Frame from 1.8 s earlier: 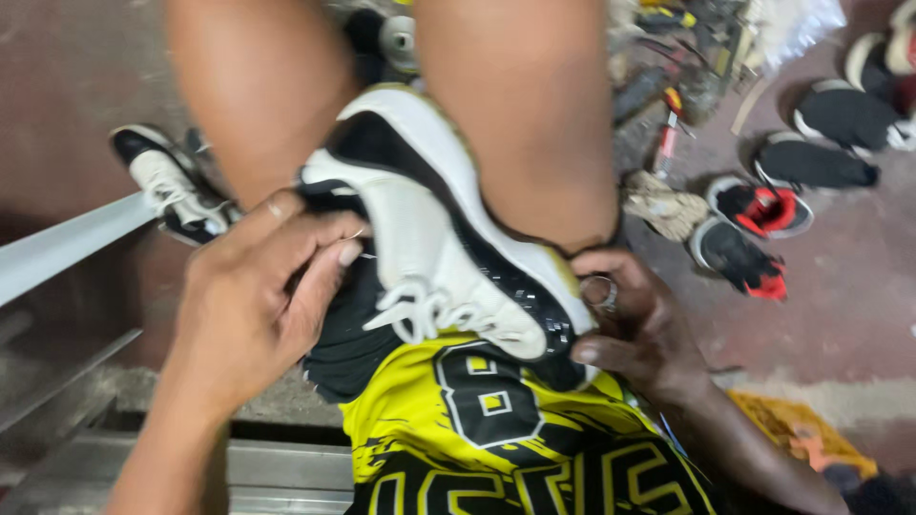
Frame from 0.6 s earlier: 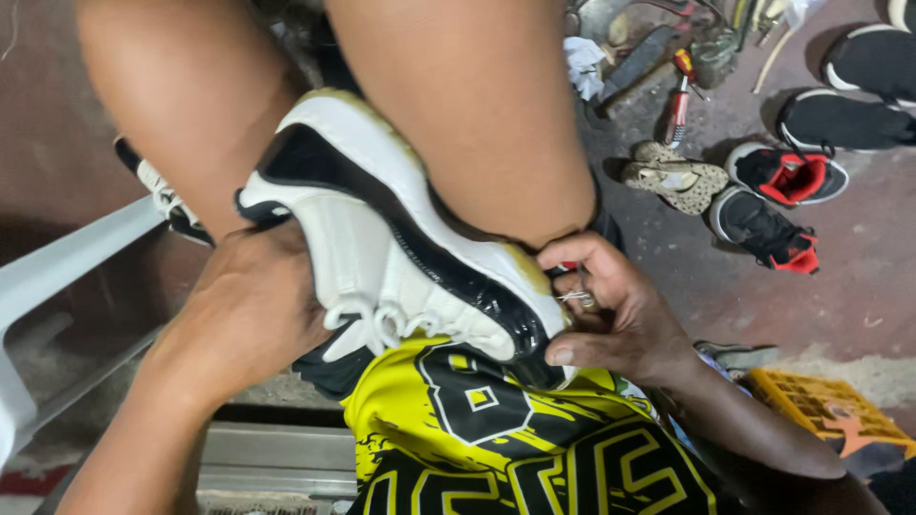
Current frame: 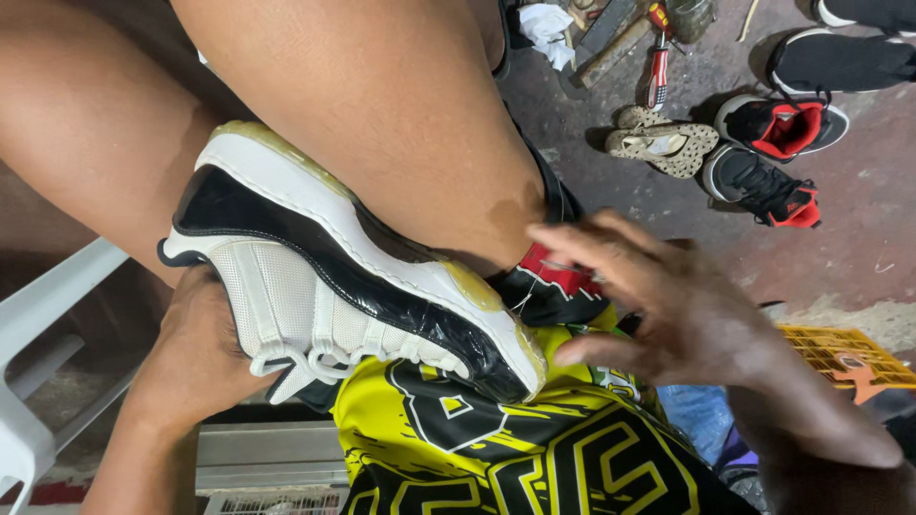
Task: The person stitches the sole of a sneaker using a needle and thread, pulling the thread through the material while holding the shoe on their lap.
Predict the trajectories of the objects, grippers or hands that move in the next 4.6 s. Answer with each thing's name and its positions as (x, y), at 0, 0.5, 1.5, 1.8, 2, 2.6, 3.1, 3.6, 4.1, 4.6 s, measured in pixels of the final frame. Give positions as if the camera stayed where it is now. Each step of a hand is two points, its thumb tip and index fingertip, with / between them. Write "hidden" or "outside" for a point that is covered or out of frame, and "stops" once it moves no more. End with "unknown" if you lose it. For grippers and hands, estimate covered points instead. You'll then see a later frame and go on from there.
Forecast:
white and black sneaker with yellow sole: (351, 272) (360, 282) (343, 272) (348, 262) (340, 262) (325, 256) (291, 228) (352, 301) (338, 284) (320, 268)
wooden-handled stitching awl: (551, 302) (555, 298) (598, 268) (615, 257) (571, 214) (503, 204) (535, 305) (680, 245) (536, 371) (720, 333)
white stitching thread: (522, 303) (206, 302) (540, 306) (568, 272) (511, 292) (474, 166) (556, 238) (555, 288) (544, 298) (533, 290)
left hand: (308, 330)/(306, 279) (21, 322)/(36, 364) (309, 322)/(314, 287) (303, 341)/(303, 266) (308, 328)/(299, 250) (283, 341)/(295, 308) (421, 368)/(389, 309) (451, 442)/(431, 383) (444, 435)/(428, 371) (437, 435)/(421, 359)
right hand: (555, 371)/(529, 235) (528, 391)/(510, 291) (553, 330)/(567, 305) (617, 246)/(599, 260) (577, 243)/(561, 257) (469, 228)/(497, 253) (518, 332)/(521, 355) (659, 255)/(614, 257) (539, 384)/(487, 378) (569, 392)/(493, 369)

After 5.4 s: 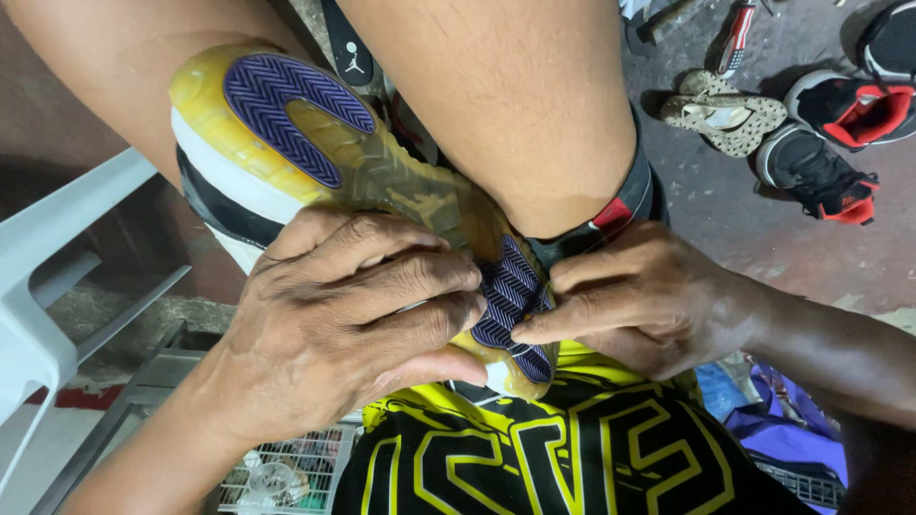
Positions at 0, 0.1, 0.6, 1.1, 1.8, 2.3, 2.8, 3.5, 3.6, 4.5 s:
white and black sneaker with yellow sole: (358, 186) (366, 185) (335, 174) (310, 170) (349, 216) (382, 209) (380, 209) (378, 198) (377, 199) (377, 236)
white stitching thread: (580, 257) (581, 259) (575, 258) (563, 260) (363, 242) (227, 230) (242, 239) (251, 234) (243, 230) (242, 274)
left hand: (474, 404)/(470, 313) (476, 399)/(473, 309) (485, 374)/(479, 283) (473, 373)/(457, 290) (329, 372)/(306, 247) (382, 309)/(419, 283) (463, 348)/(461, 306) (466, 325)/(470, 304) (460, 329)/(464, 301) (360, 403)/(321, 318)
right hand: (581, 336)/(526, 335) (584, 337)/(527, 333) (596, 370)/(533, 329) (566, 374)/(530, 327) (580, 297)/(547, 289) (579, 295)/(550, 278) (590, 318)/(552, 282) (556, 300)/(548, 298) (563, 300)/(555, 301) (527, 343)/(489, 305)

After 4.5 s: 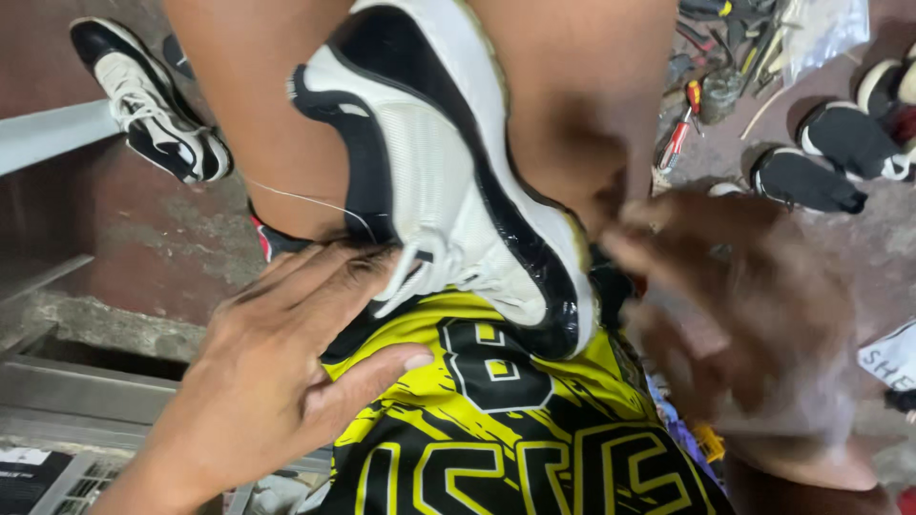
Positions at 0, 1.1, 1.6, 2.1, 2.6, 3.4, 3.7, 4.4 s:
white and black sneaker with yellow sole: (458, 186) (483, 148) (453, 162) (458, 182) (433, 181) (444, 175) (431, 163) (431, 170)
wooden-handled stitching awl: hidden (668, 258) (668, 258) (638, 270) (593, 272) (613, 270) (598, 260) hidden
white stitching thread: (308, 200) (424, 249) (278, 191) (281, 192) (282, 197) (290, 191) (280, 187) (275, 198)
left hand: (407, 360)/(379, 264) (341, 214)/(367, 234) (418, 249)/(440, 198) (443, 244)/(468, 183) (438, 251)/(460, 193) (439, 239)/(460, 186) (432, 246)/(454, 196) (419, 249)/(440, 202)
right hand: (600, 303)/(579, 257) (469, 326)/(468, 321) (426, 371)/(446, 342) (640, 284)/(630, 255) (636, 275)/(611, 253) (650, 266)/(634, 250) (640, 269)/(624, 241) (637, 285)/(623, 247)

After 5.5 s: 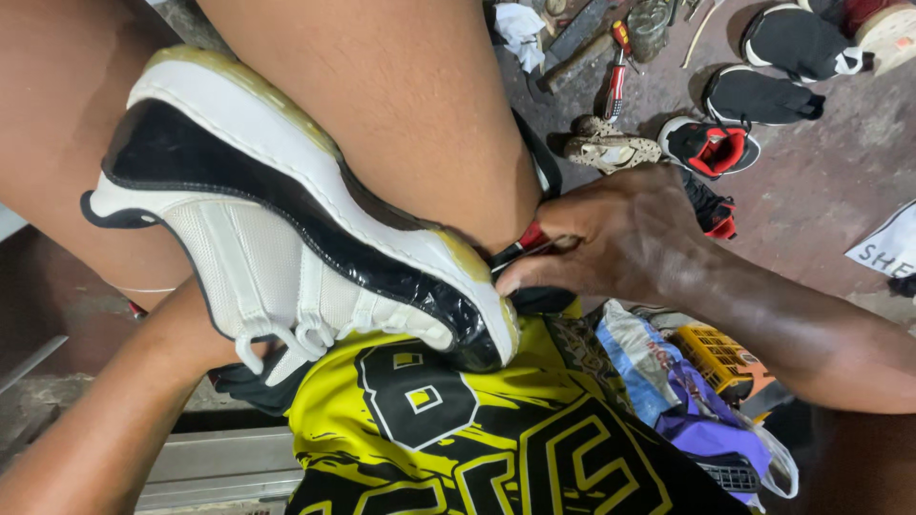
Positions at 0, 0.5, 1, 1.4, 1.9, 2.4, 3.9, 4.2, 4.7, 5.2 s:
white and black sneaker with yellow sole: (301, 229) (270, 243) (270, 237) (314, 214) (305, 221) (287, 240) (289, 233) (294, 283) (342, 299) (374, 327)
wooden-handled stitching awl: (522, 255) (577, 254) (575, 261) (582, 267) (579, 291) (650, 269) (564, 282) (540, 278) (561, 275) (538, 328)
white stitching thread: (150, 290) (517, 267) (532, 280) (522, 290) (542, 255) (589, 286) (503, 230) (200, 293) (202, 304) (250, 323)
left hand: (294, 325)/(309, 279) (216, 338)/(236, 290) (525, 313)/(505, 272) (549, 307)/(542, 267) (543, 268)/(541, 249) (515, 312)/(599, 202) (447, 341)/(489, 266) (154, 333)/(131, 293) (72, 352)/(129, 357) (216, 336)/(81, 376)
right hand: (508, 301)/(556, 257) (567, 265)/(649, 241) (541, 282)/(610, 253) (543, 302)/(589, 267) (536, 343)/(542, 295) (622, 283)/(607, 290) (558, 306)/(528, 231) (535, 319)/(515, 232) (528, 317)/(530, 231) (499, 375)/(492, 291)

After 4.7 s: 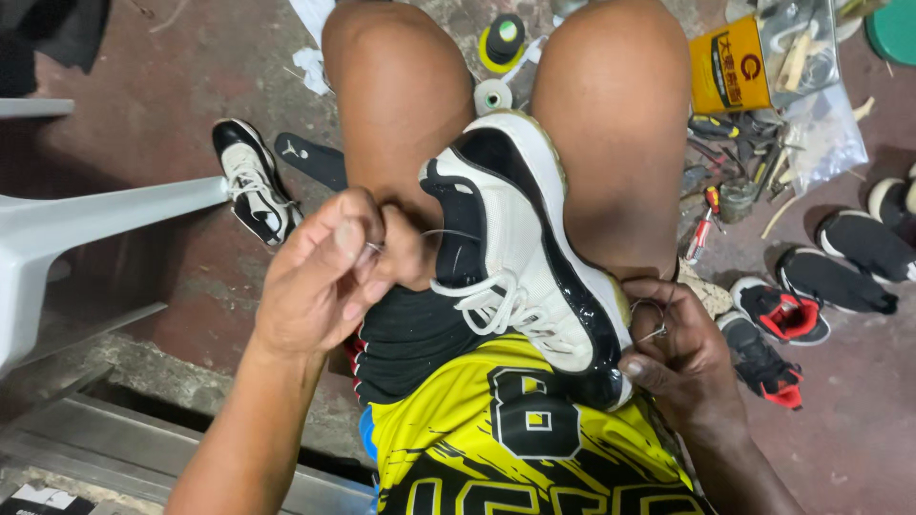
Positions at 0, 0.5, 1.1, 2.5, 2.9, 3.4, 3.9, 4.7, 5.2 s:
white and black sneaker with yellow sole: (530, 265) (531, 300) (535, 279) (470, 232) (539, 212) (575, 192) (563, 227) (540, 232) (544, 222)
wooden-handled stitching awl: (658, 332) (619, 372) (628, 364) (752, 258) (648, 338) (671, 284) (714, 324) (603, 357) (601, 345)
white stitching thread: (444, 233) (408, 274) (419, 255) (686, 266) (660, 259) (653, 301) (646, 346) (659, 297) (652, 293)
left hand: (367, 229)/(379, 252) (396, 275)/(312, 263) (382, 229)/(387, 219) (412, 280)/(431, 215) (456, 297)/(476, 261) (426, 210)/(409, 172) (577, 378)/(581, 321) (541, 386)/(531, 352) (556, 371)/(556, 324)
right hand: (620, 360)/(635, 294) (578, 405)/(583, 335) (588, 391)/(598, 324) (728, 268)/(704, 288) (601, 314)/(618, 328) (646, 293)/(633, 312) (708, 308)/(678, 330) (603, 382)/(575, 357) (612, 376)/(582, 346)

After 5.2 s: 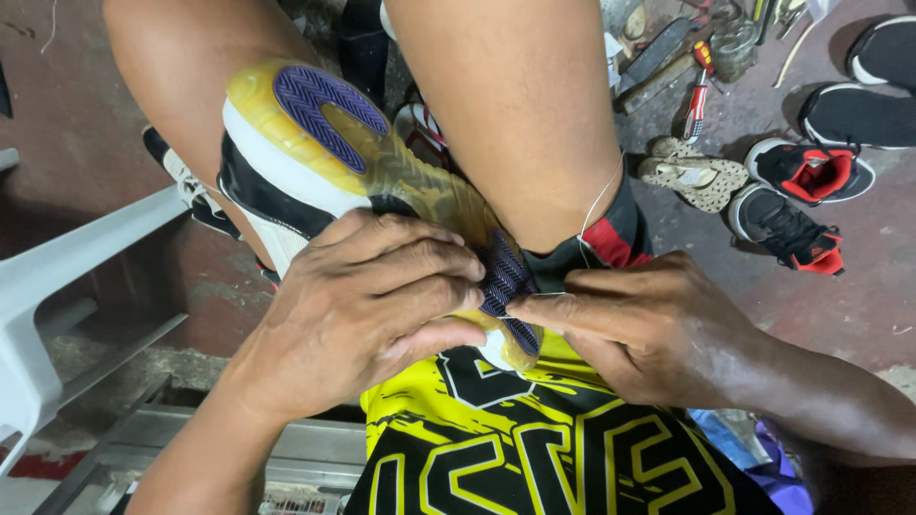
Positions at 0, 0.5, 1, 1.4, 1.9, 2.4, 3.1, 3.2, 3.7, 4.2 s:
white and black sneaker with yellow sole: (375, 193) (347, 166) (361, 199) (379, 204) (378, 197) (376, 187) (415, 223) (409, 256) (450, 229) (397, 227)
wooden-handled stitching awl: (544, 296) hidden hidden hidden hidden (505, 277) (565, 277) (574, 277) (618, 278) (627, 305)
white stitching thread: (590, 222) (583, 203) (555, 217) (215, 198) (220, 199) (218, 199) (227, 214) (227, 214) (305, 226) (218, 253)
left hand: (475, 351)/(465, 297) (473, 329)/(457, 267) (344, 331)/(314, 248) (409, 339)/(430, 263) (454, 310)/(444, 245) (449, 312)/(453, 284) (442, 353)/(461, 298) (438, 366)/(453, 310) (284, 277)/(274, 270) (334, 289)/(317, 252)
right hand: (565, 326)/(518, 305) (579, 334)/(522, 291) (570, 286)/(530, 267) (565, 283)/(526, 256) (574, 306)/(526, 265) (527, 283)/(526, 275) (576, 298)/(560, 280) (569, 297)/(551, 282) (599, 287)/(586, 255) (414, 346)/(355, 296)

